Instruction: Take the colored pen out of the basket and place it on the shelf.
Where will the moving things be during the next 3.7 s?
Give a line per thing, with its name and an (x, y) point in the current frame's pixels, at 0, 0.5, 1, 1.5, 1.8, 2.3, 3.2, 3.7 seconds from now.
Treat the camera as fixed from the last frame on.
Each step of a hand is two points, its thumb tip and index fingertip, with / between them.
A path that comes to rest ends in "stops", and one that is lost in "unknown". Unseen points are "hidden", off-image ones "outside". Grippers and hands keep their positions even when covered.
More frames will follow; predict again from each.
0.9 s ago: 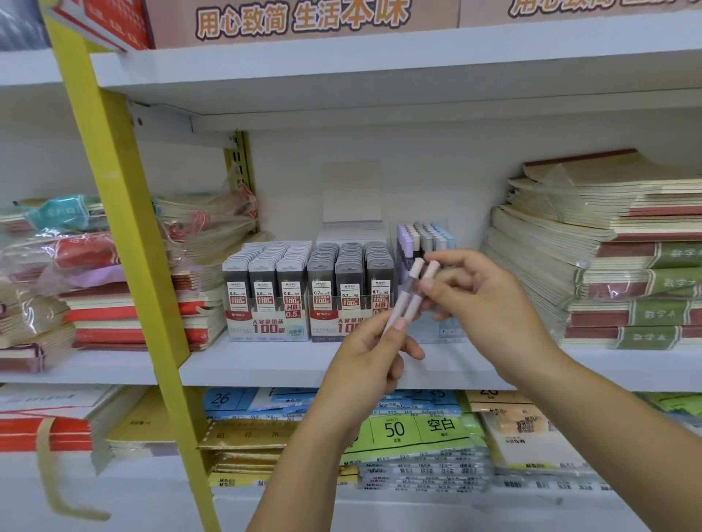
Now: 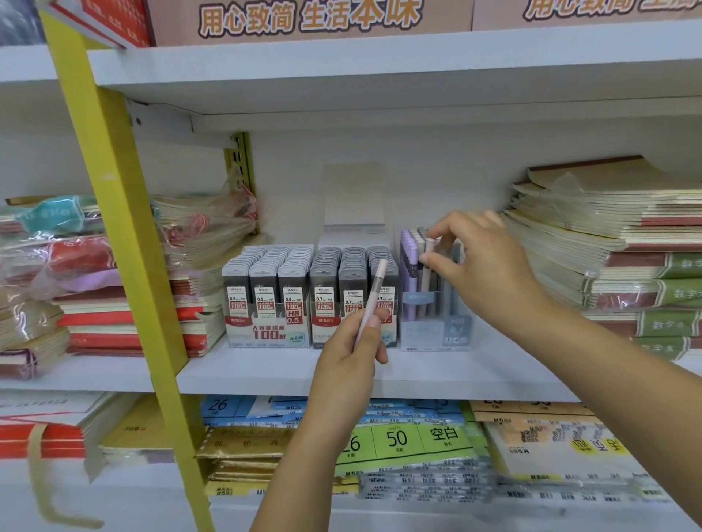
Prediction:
pale pink pen-shaped tube: (372, 299) (391, 296) (473, 248) (447, 253) (433, 274) (422, 285) hidden hidden
left hand: (374, 315)/(396, 311) (388, 314)/(410, 309) (405, 329)/(401, 294) (411, 345)/(401, 299) (411, 346)/(401, 299) (409, 339)/(398, 293) (295, 268)/(289, 236) (292, 278)/(295, 247)
right hand: (421, 254)/(428, 239) (437, 268)/(430, 262) (496, 214)/(521, 197) (456, 229)/(463, 209) (435, 248)/(437, 232) (421, 267)/(424, 251) (317, 263)/(313, 229) (332, 268)/(331, 244)

